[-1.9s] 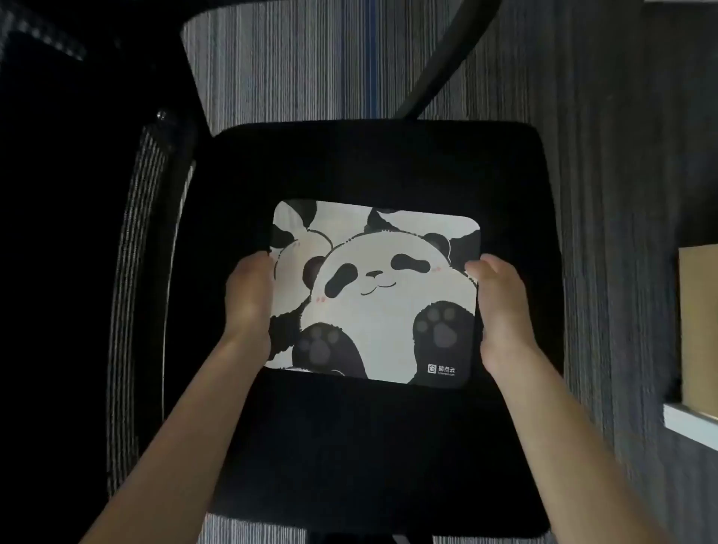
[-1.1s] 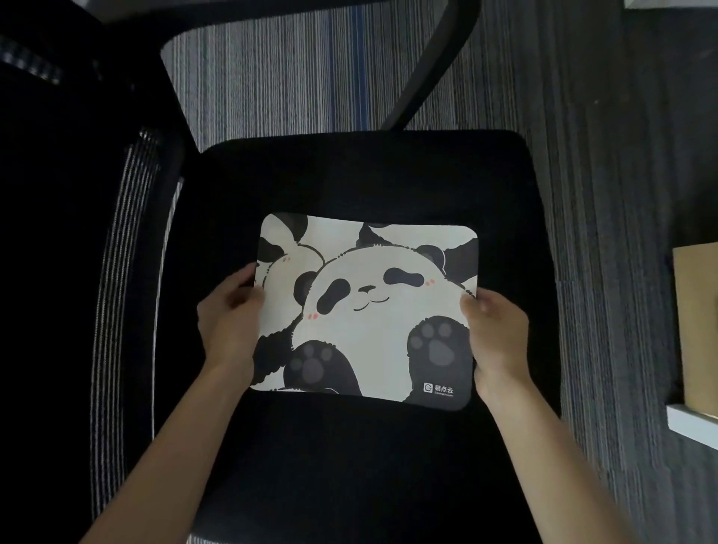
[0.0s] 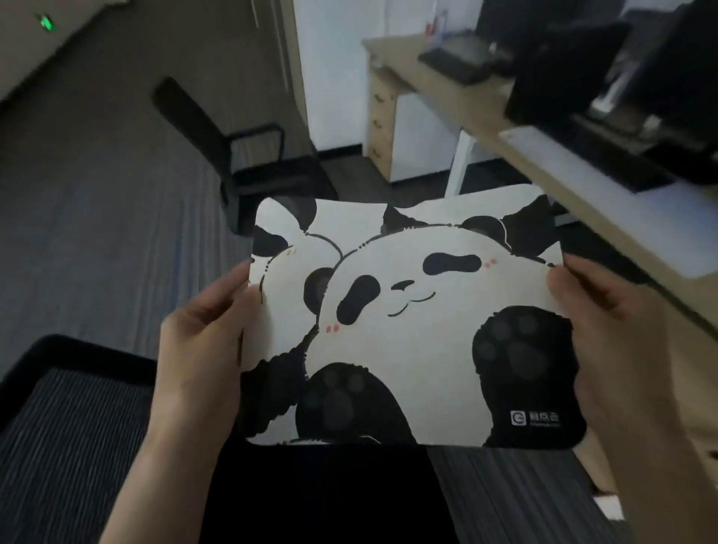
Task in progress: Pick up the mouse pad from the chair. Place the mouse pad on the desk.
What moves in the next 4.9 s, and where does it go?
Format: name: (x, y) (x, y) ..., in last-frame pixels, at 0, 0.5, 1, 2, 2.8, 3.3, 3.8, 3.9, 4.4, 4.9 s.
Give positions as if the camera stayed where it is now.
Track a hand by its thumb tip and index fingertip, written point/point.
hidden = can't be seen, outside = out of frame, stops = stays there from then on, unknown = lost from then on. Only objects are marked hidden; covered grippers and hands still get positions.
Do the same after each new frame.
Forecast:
panda mouse pad: (406, 322) outside outside outside outside (480, 36) (481, 91) (481, 95) (479, 109) (479, 102)
left hand: (259, 286)/(275, 258) (686, 81)/outside outside outside outside (461, 21)/(468, 13) (467, 79)/(472, 78) (468, 82)/(472, 80) (466, 93)/(472, 90) (474, 90)/(483, 85)
right hand: (544, 260)/(544, 249) outside outside outside outside (512, 32)/(511, 30) (508, 86)/(508, 82) (508, 91)/(508, 87) (499, 109)/(508, 111) (496, 98)/(509, 95)

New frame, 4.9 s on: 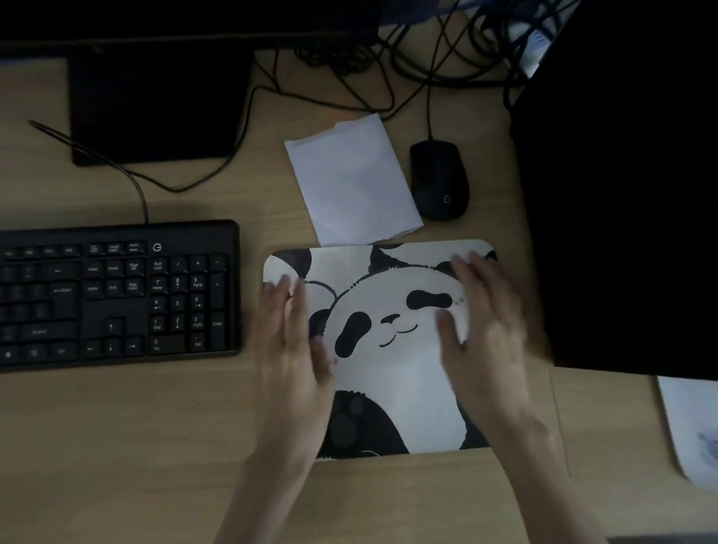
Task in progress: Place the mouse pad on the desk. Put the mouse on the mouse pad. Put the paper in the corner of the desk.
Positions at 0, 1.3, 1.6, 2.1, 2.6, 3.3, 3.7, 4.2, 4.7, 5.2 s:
black wired mouse: (439, 179) (439, 179) (439, 179) (430, 180) (443, 183) (386, 325) (383, 343) (385, 335) stops
folded white paper: (352, 182) (352, 182) (352, 182) (352, 182) (352, 182) (352, 182) (352, 182) (352, 182) (348, 180) (343, 165)
left hand: (309, 329)/(298, 276) (336, 430)/(300, 372) (369, 309)/(366, 263) (432, 193)/(447, 185) (444, 204)/(458, 193) (357, 359)/(376, 349) (355, 391)/(376, 381) (269, 243)/(287, 234) (282, 154)/(297, 144) (299, 150)/(290, 132)
right hand: (443, 306)/(455, 254) (473, 412)/(500, 356) (467, 260)/(478, 208) (412, 149)/(423, 121) (426, 135)/(427, 133) (373, 287)/(370, 253) (372, 307)/(368, 274) (388, 203)/(388, 166) (388, 151)/(387, 152) (390, 121)/(384, 116)

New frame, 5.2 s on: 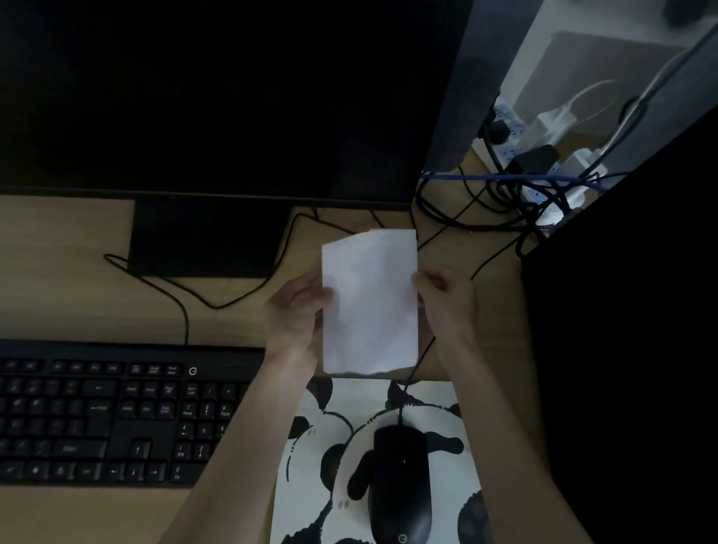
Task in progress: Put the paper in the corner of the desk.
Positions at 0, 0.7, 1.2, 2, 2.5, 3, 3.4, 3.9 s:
folded white paper: (370, 302) (250, 430) hidden hidden outside outside outside outside
left hand: (334, 295)/(326, 271) (141, 442)/(148, 406) unknown
right hand: (416, 271)/(411, 265) (335, 365)/(311, 369) unknown

